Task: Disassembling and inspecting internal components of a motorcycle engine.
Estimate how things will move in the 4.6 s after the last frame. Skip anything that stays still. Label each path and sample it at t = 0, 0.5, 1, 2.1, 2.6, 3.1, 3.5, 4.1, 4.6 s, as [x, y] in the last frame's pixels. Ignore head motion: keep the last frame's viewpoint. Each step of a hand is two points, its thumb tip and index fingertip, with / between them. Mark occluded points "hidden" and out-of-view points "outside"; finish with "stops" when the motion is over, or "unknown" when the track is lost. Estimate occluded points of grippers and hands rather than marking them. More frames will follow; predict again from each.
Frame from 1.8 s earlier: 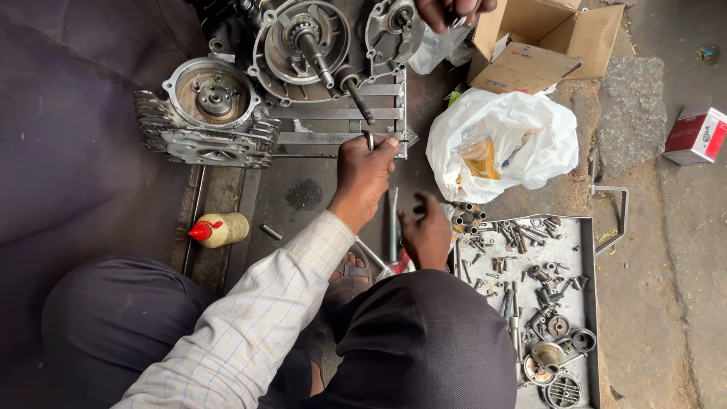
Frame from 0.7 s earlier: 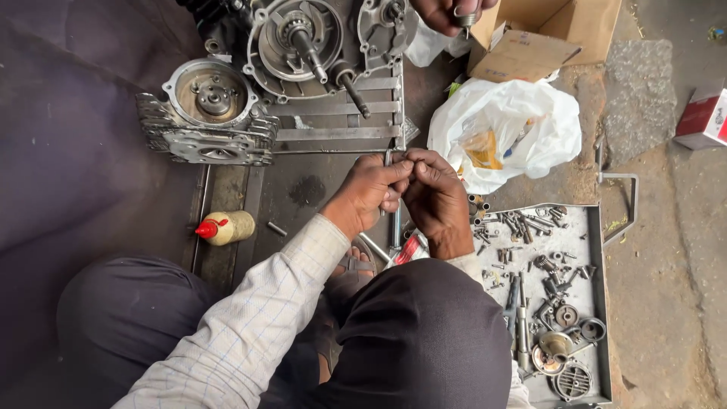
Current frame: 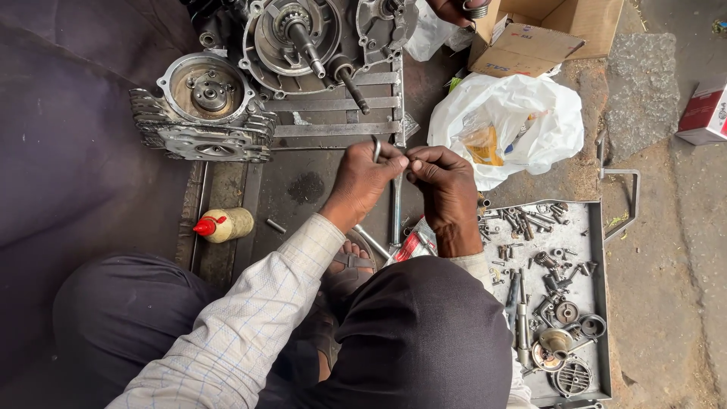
L-shaped hex key: [376, 149] [392, 148] [387, 146] [383, 168] [342, 209] [313, 238] [417, 161] [415, 158] [412, 184]
short metal sleeve pin: [276, 225] [276, 225] [276, 225] [276, 225] [328, 208] [387, 190] [434, 175] [431, 168] [444, 165]
small coiled torsion spring: [407, 159] [408, 190] [403, 183] [421, 166] [427, 185] [432, 203] [449, 164] [438, 155] [439, 161]
left hand: [405, 160]/[402, 164] [409, 177]/[412, 171] [405, 172]/[406, 167] [380, 182]/[386, 178] [309, 210]/[306, 203] [310, 241]/[313, 236] [422, 163]/[415, 161] [420, 161]/[415, 159] [420, 151]/[419, 152]
right hand: [415, 162]/[415, 156] [412, 178]/[410, 176] [414, 175]/[408, 172] [423, 168]/[421, 166] [401, 223]/[400, 223] [435, 206]/[434, 201] [459, 171]/[458, 166] [449, 161]/[446, 152] [448, 167]/[449, 161]

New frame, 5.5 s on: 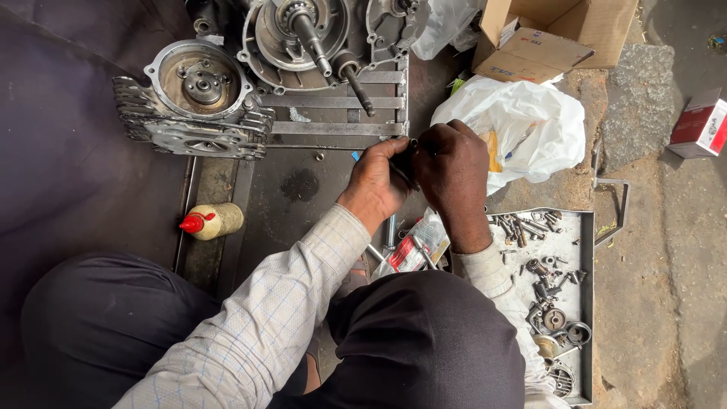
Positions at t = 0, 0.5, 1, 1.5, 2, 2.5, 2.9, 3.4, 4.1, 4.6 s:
L-shaped hex key: [400, 172] [405, 172] [411, 172] [412, 170] [381, 124] [389, 115] [404, 115] stops
short metal sleeve pin: [413, 143] hidden hidden hidden hidden [401, 140] [415, 126] stops
left hand: [403, 139]/[406, 142] [406, 138]/[411, 139] [409, 136]/[412, 142] [409, 138]/[411, 141] [400, 132]/[410, 128] [408, 136]/[403, 136] stops
right hand: [418, 150]/[424, 144] [418, 151]/[423, 144] [421, 149]/[418, 142] [422, 142]/[423, 134] [425, 134]/[427, 131] [425, 137]/[424, 129] [429, 135]/[421, 116] [429, 126]/[429, 114] [431, 123]/[434, 119] [429, 129]/[433, 123]

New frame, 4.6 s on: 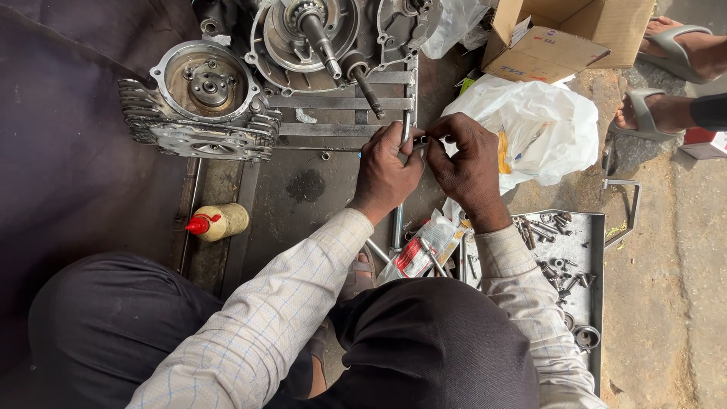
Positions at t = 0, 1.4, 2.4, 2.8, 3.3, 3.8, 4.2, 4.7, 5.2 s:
L-shaped hex key: [406, 128] [447, 130] [452, 139] [444, 141] [441, 142] [438, 149] [437, 143] [445, 139] [406, 180]
left hand: [416, 150]/[405, 149] [440, 130]/[442, 123] [439, 131]/[447, 126] [433, 132]/[442, 122] [422, 133]/[437, 124] [423, 134]/[433, 128] [423, 135]/[431, 130] [428, 135]/[436, 128] [396, 180]/[406, 172]
right hand: [434, 142]/[438, 136] [430, 144]/[438, 137] [434, 146]/[437, 133] [429, 149]/[435, 137] [428, 147]/[430, 133] [430, 146]/[432, 138] [426, 146]/[432, 140] [423, 147]/[429, 131] [447, 158]/[459, 120]

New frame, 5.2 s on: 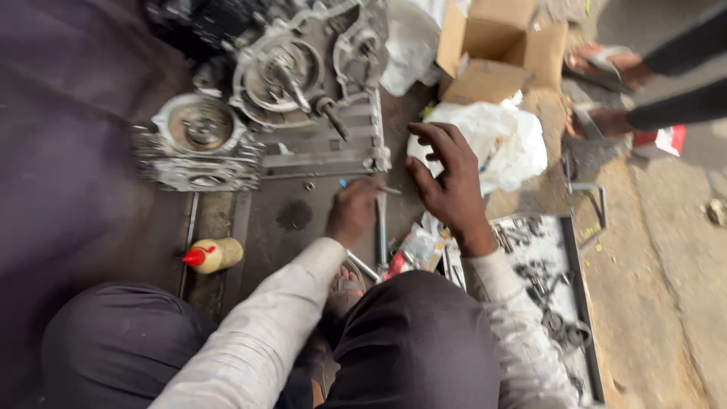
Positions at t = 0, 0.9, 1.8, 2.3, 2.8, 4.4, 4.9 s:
L-shaped hex key: [386, 190] [321, 216] [347, 215] [347, 215] [347, 215] hidden hidden
small ring-shaped coil spring: [309, 185] [309, 185] hidden hidden hidden hidden [285, 259]
left hand: [378, 191]/[386, 183] [325, 218]/[323, 220] [330, 191]/[329, 188] [349, 194]/[345, 214] [265, 221]/[269, 220] [259, 246]/[275, 251] [232, 273]/[265, 283]
right hand: [410, 161]/[414, 128] [408, 202]/[413, 197] [379, 231]/[380, 221] [397, 285]/[396, 259] [504, 360]/[504, 344] unknown

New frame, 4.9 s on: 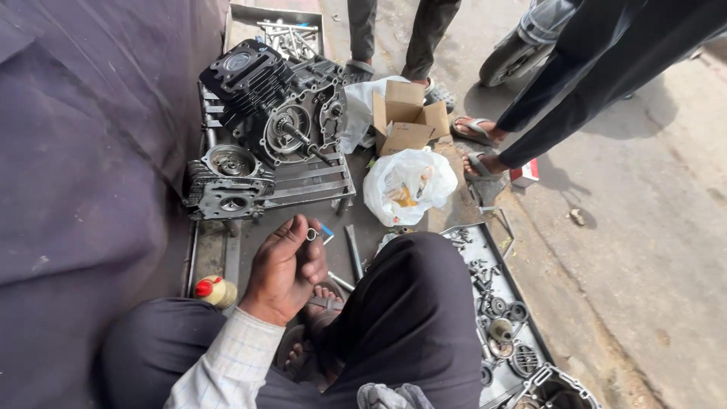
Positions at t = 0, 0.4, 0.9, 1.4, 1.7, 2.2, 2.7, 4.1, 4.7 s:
small ring-shaped coil spring: [311, 234] [333, 216] [336, 185] [336, 180] [340, 183] [343, 185] [333, 185] [354, 195] hidden
metal round-nose pliers: hidden hidden [463, 208] [359, 189] [359, 187] [366, 184] [352, 192] [372, 205] [375, 208]
left hand: [295, 220]/[313, 229] [314, 211]/[326, 211] [318, 182]/[327, 182] [319, 174]/[330, 177] [320, 182]/[331, 183] [346, 192]/[339, 179] [330, 191]/[326, 178] [353, 208]/[352, 194] [351, 210]/[351, 200]

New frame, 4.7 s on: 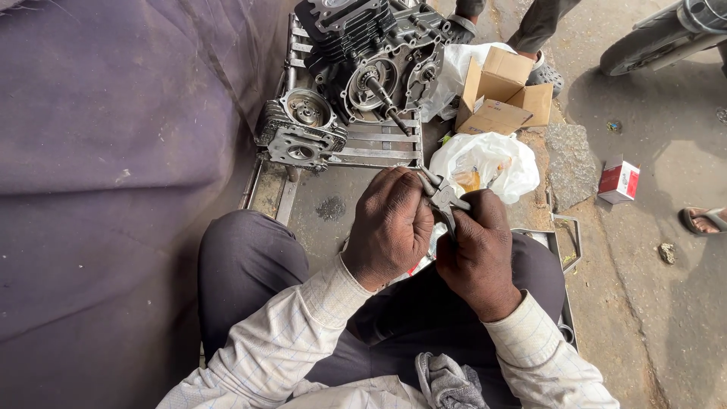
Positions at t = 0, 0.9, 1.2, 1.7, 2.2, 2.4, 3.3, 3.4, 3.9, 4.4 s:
small ring-shaped coil spring: hidden hidden hidden hidden [417, 164] hidden hidden hidden [399, 171] [419, 177]
left hand: [420, 198]/[423, 186] [420, 198]/[426, 179] [426, 198]/[430, 185] [425, 196]/[427, 192] [417, 192]/[413, 192] [424, 199]/[428, 183] [430, 192]/[429, 183] [425, 187]/[413, 198] [423, 195]/[422, 194] [442, 185]/[415, 176]
right hand: [452, 239]/[443, 210] [444, 244]/[438, 189] [451, 247]/[437, 194] [453, 243]/[437, 226] [444, 241]/[432, 200] [441, 241]/[433, 192] [451, 241]/[446, 229] [446, 247]/[433, 228] [454, 234]/[449, 201] [449, 240]/[436, 228]

